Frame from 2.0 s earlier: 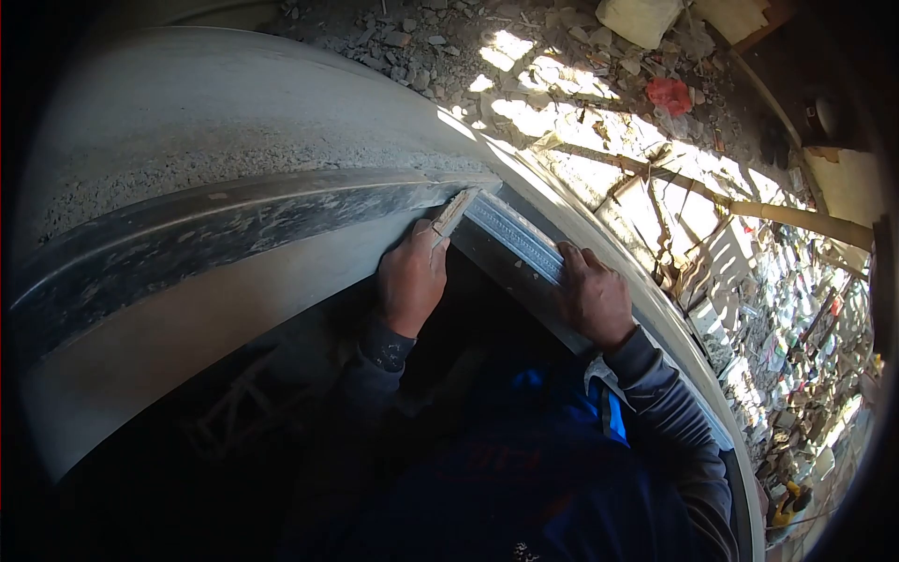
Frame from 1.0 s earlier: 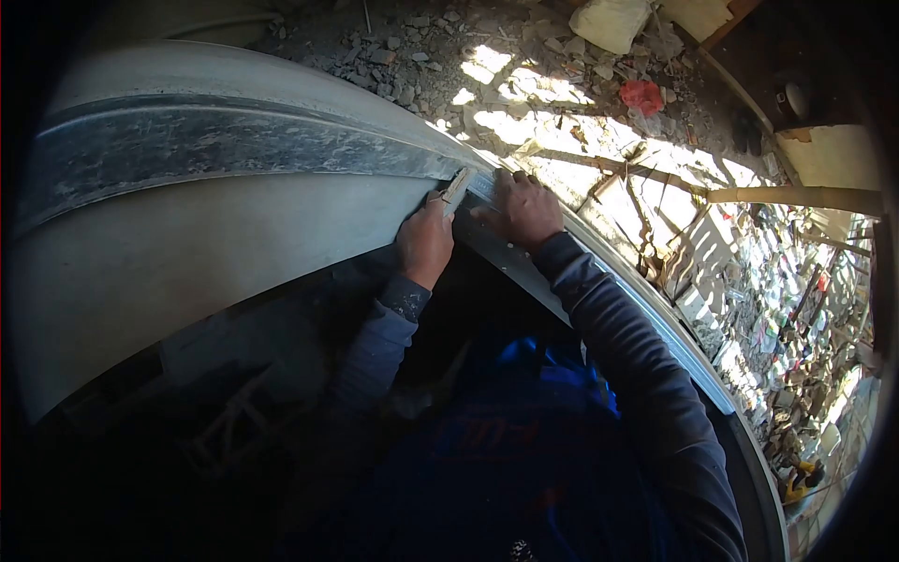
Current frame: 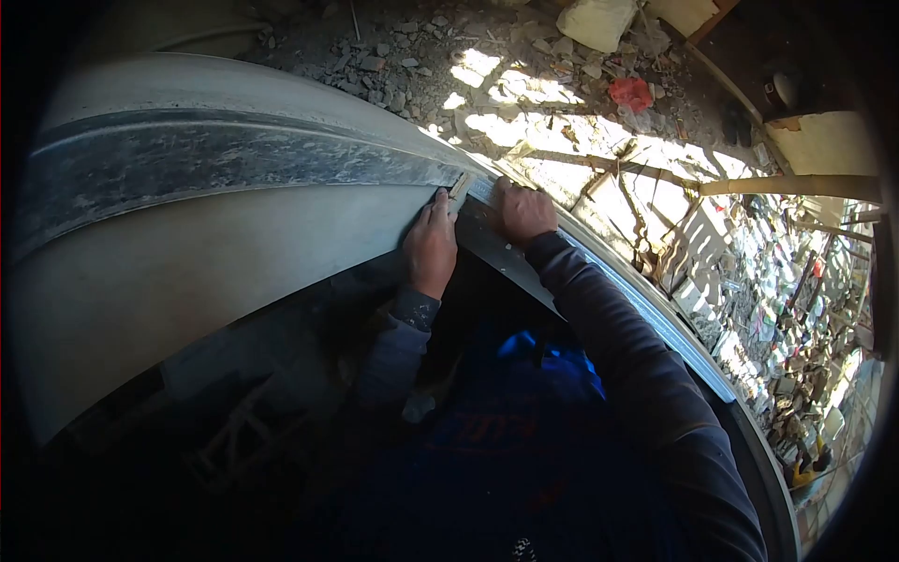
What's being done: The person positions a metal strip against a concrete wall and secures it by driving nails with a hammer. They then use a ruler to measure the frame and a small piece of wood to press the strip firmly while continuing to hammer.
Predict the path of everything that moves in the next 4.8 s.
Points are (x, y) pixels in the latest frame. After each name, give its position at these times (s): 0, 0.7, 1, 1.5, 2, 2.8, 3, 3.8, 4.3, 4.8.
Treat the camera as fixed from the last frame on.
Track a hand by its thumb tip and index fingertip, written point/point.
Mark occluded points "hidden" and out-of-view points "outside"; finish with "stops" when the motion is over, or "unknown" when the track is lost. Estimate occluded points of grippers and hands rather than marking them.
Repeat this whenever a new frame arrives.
small flat piece of wood: (458, 192) (462, 193) (463, 194) (467, 192) (467, 193) (471, 192) (471, 194) (472, 193) (455, 217) (455, 217)
left hand: (456, 215)/(443, 189) (456, 212)/(450, 194) (456, 212)/(451, 196) (460, 208)/(453, 195) (462, 210)/(455, 197) (467, 206)/(460, 195) (470, 208)/(462, 197) (471, 205)/(463, 191) (512, 253)/(503, 216) (572, 265)/(575, 238)
right hand: (489, 205)/(505, 194) (487, 207)/(507, 193) (488, 201)/(506, 191) (486, 202)/(505, 188) (495, 206)/(509, 194) (490, 206)/(511, 191) (495, 205)/(510, 193) (491, 204)/(509, 196) (559, 263)/(583, 241) (628, 359)/(641, 344)

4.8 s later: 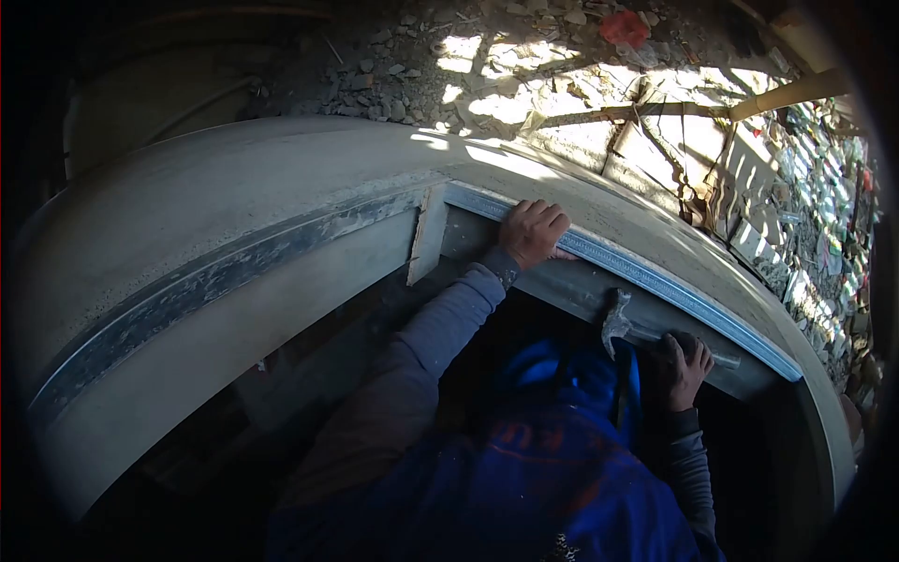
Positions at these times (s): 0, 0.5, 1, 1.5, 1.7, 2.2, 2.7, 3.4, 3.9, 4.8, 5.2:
claw hammer: (649, 339) (653, 340) (556, 201) (454, 144) (459, 145) (434, 144) (445, 150) (429, 138) (447, 124) (438, 138) (449, 137)
small flat piece of wood: (427, 235) (427, 235) (427, 235) (427, 235) (427, 235) (427, 235) (428, 223) (437, 216) (433, 216) (430, 205) (425, 204)
long shiny metal strip: (639, 274) (641, 274) (586, 251) stops
left hand: (570, 256)/(563, 224) (577, 231)/(553, 215) (499, 230)/(457, 214) (508, 207)/(450, 209) (508, 208)/(448, 209) (443, 235)/(388, 233) (392, 221)/(386, 212) (409, 213)/(411, 211) stops
right hand: (660, 355)/(672, 336) (664, 346)/(679, 334) (624, 262)/(621, 242) (507, 174)/(504, 160) (512, 174)/(512, 166) (512, 183)/(490, 154) (524, 183)/(497, 158) (502, 167)/(489, 146) (506, 166)/(498, 149) (502, 160)/(501, 151) (523, 165)/(525, 156)

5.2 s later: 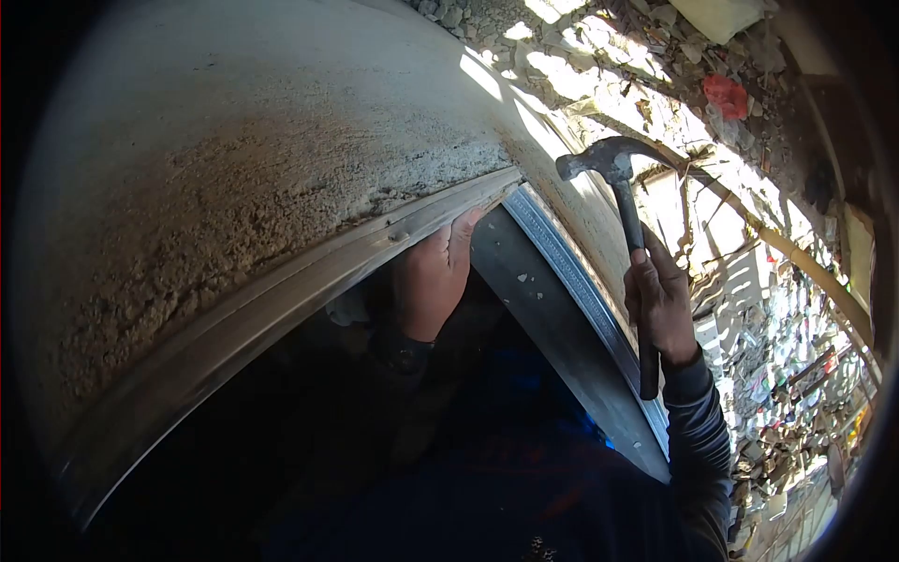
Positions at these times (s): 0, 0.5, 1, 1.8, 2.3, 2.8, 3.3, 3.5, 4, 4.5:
claw hammer: (628, 218) (639, 425) (547, 375) (508, 303) (509, 296) (462, 338) (481, 305) (452, 334) (489, 304) (454, 335)
small flat piece of wood: (486, 207) (469, 247) stops
long shiny metal strip: (604, 316) (617, 340) (640, 379) (640, 355) (639, 356) (638, 355) (635, 357) stops
left hand: (479, 221)/(466, 207) (585, 313)/(604, 277) (620, 355)/(628, 338) (624, 348)/(623, 333) stops
right hand: (637, 256)/(631, 228) (620, 437)/(635, 423) (564, 418)/(575, 395) (529, 331)/(527, 296) (532, 321)/(530, 284) (503, 374)/(491, 334) (508, 354)/(497, 313) (495, 361)/(480, 321) (518, 348)/(505, 306) (503, 358)/(487, 319)

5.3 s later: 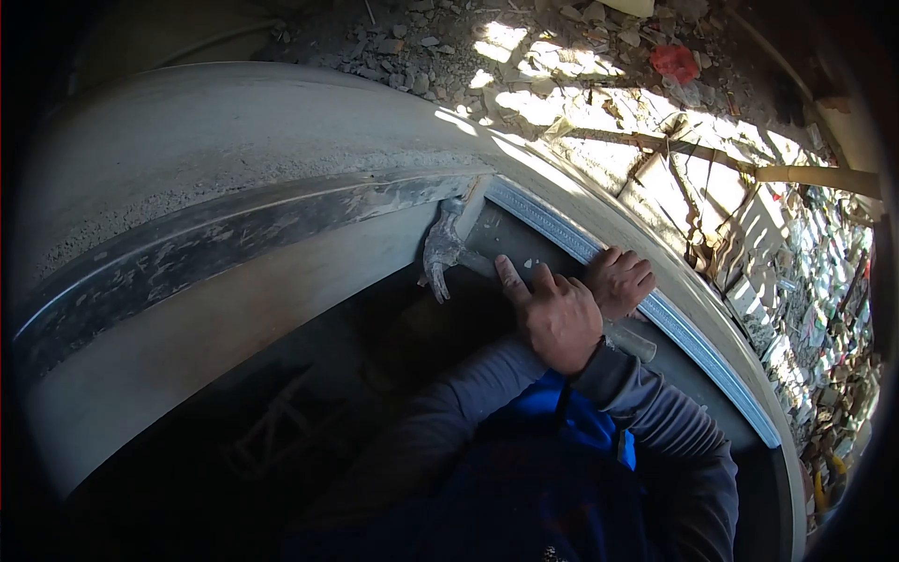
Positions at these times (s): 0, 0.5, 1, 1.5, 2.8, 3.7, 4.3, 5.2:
claw hammer: (482, 266) (653, 326) (682, 311) (600, 322) (491, 274) (582, 374) (608, 356) (521, 274)
long shiny metal strip: (662, 311) (663, 313) (622, 294) (666, 315) (666, 315) (676, 326) (678, 330) (672, 325)
left hand: (642, 287)/(638, 281) (537, 232)/(534, 180) (490, 184)/(488, 167) (413, 187)/(412, 169) (407, 193)/(408, 185) (502, 235)/(483, 182) (486, 211)/(493, 183) (493, 189)/(503, 188)
right hand: (527, 302)/(506, 261) (647, 360)/(662, 323) (680, 339)/(686, 310) (625, 352)/(619, 314) (516, 306)/(506, 269) (597, 398)/(601, 370) (622, 385)/(625, 357) (553, 304)/(536, 270)

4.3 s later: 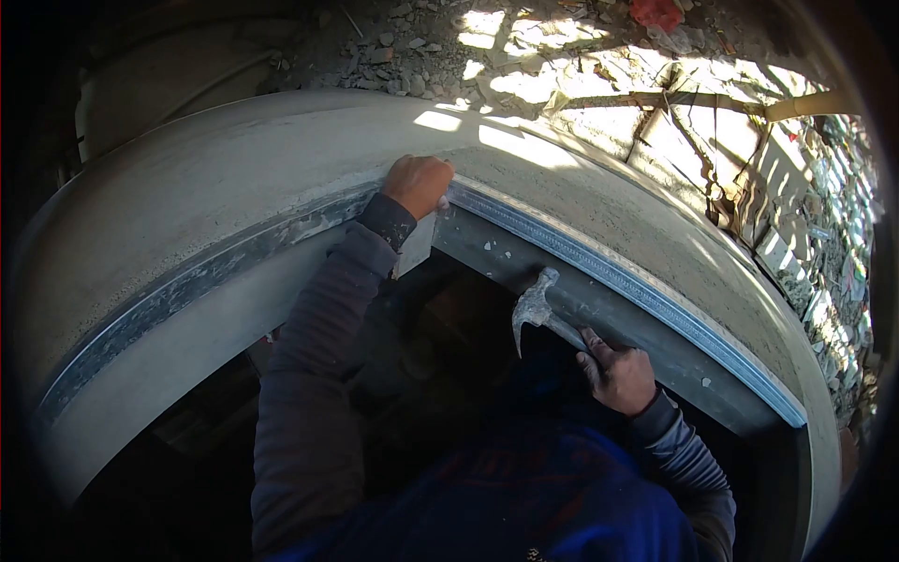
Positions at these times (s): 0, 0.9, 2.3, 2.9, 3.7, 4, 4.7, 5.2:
claw hammer: (563, 329) (471, 258) (449, 237) (520, 301) (675, 451) (681, 477) (843, 433) (831, 423)
long shiny metal strip: (649, 296) (643, 290) (640, 275) (666, 305) (669, 296) (661, 288) (679, 306) (678, 313)
left hand: (435, 205)/(437, 180) (439, 185)/(448, 182) (576, 267)/(544, 221) (573, 265)/(560, 226) (763, 409)/(790, 390) (779, 422)/(807, 410) (783, 406)/(789, 397) (785, 404)/(788, 400)
right hand: (582, 359)/(583, 329) (506, 282)/(486, 252) (502, 288)/(506, 289) (546, 325)/(534, 297) (657, 458)/(662, 458) (668, 473)/(669, 474) (833, 460)/(838, 451) (831, 439)/(831, 439)

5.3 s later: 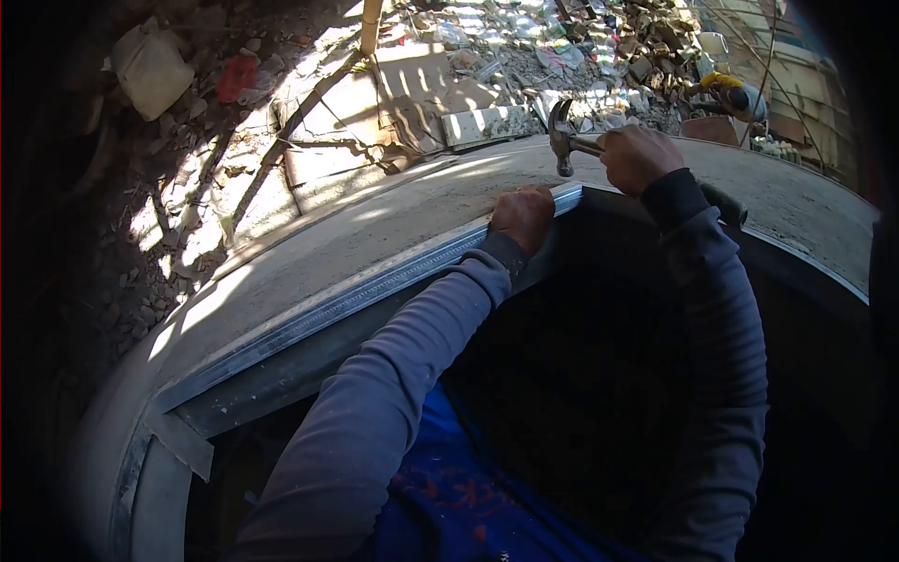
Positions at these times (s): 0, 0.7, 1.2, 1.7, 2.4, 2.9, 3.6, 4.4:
claw hammer: (590, 148) (598, 148) (611, 170) (567, 341) (540, 330) (571, 308) (565, 267) (560, 267)
long shiny metal strip: (396, 275) (397, 277) (398, 274) (372, 287) (347, 294) (569, 202) stops
left hand: (536, 209)/(535, 205) (536, 209)/(534, 203) (536, 207)/(534, 202) (559, 226)/(567, 179) (556, 225)/(579, 177) (557, 220)/(579, 179) stops
right hand: (610, 156)/(613, 154) (619, 170)/(619, 167) (638, 194)/(636, 179) (555, 363)/(553, 373) (524, 353)/(522, 361) (553, 325)/(545, 333) (553, 262)/(541, 270) (539, 263)/(536, 268)

